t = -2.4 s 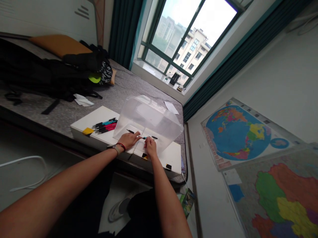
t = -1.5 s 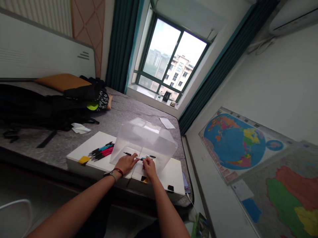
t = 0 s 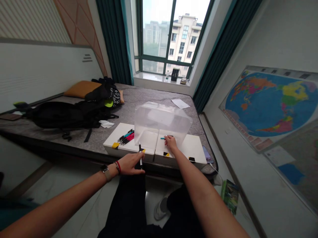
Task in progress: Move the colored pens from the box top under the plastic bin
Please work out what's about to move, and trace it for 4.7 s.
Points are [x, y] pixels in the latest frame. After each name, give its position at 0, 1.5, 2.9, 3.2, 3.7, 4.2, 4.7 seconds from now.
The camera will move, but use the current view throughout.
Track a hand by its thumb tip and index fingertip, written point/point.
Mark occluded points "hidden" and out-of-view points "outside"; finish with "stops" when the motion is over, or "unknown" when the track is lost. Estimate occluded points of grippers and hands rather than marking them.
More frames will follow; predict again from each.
teal pen: [164, 139] [167, 137] [168, 137] [168, 137] [166, 138] [163, 136] [150, 135]
left hand: [144, 171]/[144, 160] [128, 132]/[125, 132] [130, 133]/[130, 128] [136, 131]/[134, 122] [159, 138]/[161, 137] [158, 136]/[159, 136] [151, 128]/[150, 129]

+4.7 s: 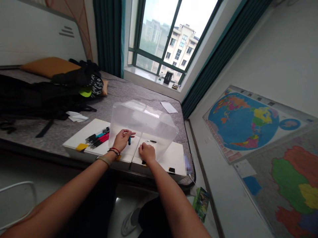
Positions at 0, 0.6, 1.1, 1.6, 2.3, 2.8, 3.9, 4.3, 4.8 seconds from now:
teal pen: [130, 139] hidden hidden hidden hidden hidden [142, 142] [137, 140] [133, 140]
left hand: [132, 132]/[131, 132] [140, 140]/[140, 138] [139, 139]/[139, 139] [134, 144]/[133, 143] [140, 140]/[141, 139] [135, 136]/[134, 137] [143, 143]/[142, 144] [137, 141]/[141, 137] [133, 143]/[136, 137]

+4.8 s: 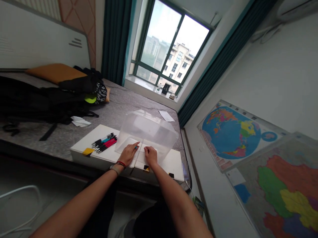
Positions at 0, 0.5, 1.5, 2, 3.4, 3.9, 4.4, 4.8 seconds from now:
left hand: [137, 148]/[139, 143] [136, 148]/[137, 149] [136, 147]/[136, 150] [135, 148]/[136, 148] stops
right hand: [146, 148]/[144, 148] [136, 142]/[136, 143] [150, 146]/[148, 145] [148, 148]/[146, 148] [151, 136]/[150, 136] [153, 147]/[150, 145] [152, 143]/[150, 143] [144, 150]/[143, 148]

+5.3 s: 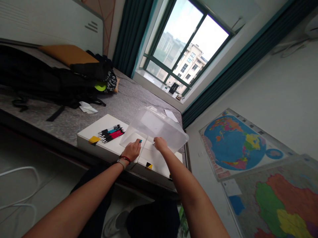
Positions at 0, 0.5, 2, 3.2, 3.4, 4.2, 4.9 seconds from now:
black pen grip section: [156, 146] [156, 146] [156, 146] [156, 146] [153, 144] [157, 138] [155, 138]
right hand: [156, 143]/[155, 142] [150, 150]/[147, 149] [155, 131]/[153, 127] [158, 145]/[156, 146] [158, 145]/[156, 145] [158, 136]/[159, 135] [160, 136]/[159, 135]

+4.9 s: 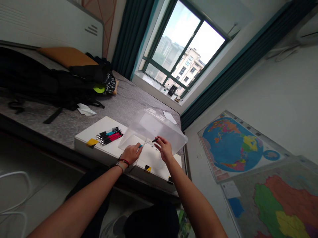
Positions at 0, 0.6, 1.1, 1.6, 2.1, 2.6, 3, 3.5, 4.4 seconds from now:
black pen grip section: [155, 140] hidden hidden hidden hidden [162, 151] [167, 155] stops
right hand: [159, 139]/[158, 137] [160, 145]/[158, 144] [156, 148]/[155, 148] unknown

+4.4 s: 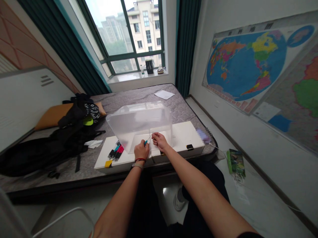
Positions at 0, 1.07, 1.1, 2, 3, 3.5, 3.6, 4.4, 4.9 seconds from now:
right hand: [153, 135]/[154, 136] [157, 135]/[155, 132] [157, 136]/[155, 132] [158, 131]/[161, 132] [156, 133]/[157, 133] [155, 135]/[156, 131] [155, 135]/[156, 132] [155, 134]/[156, 134] [151, 138]/[152, 136]

